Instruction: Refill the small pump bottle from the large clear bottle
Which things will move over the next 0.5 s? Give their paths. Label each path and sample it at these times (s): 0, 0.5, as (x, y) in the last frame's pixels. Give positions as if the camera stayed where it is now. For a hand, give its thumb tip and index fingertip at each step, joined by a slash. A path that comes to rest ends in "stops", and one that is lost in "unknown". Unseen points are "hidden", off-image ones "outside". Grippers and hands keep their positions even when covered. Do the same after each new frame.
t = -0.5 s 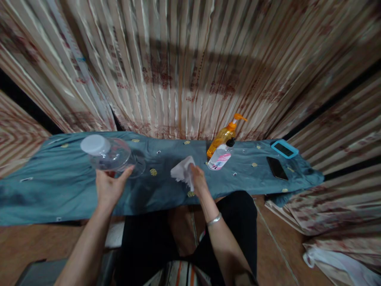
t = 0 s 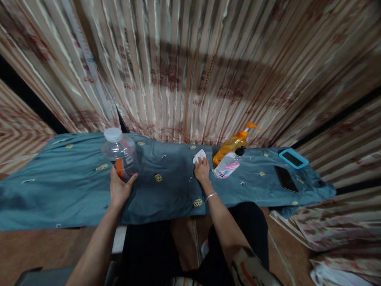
white wipe: (199, 156) (170, 176)
right hand: (191, 161)/(195, 156) (170, 183)/(170, 176)

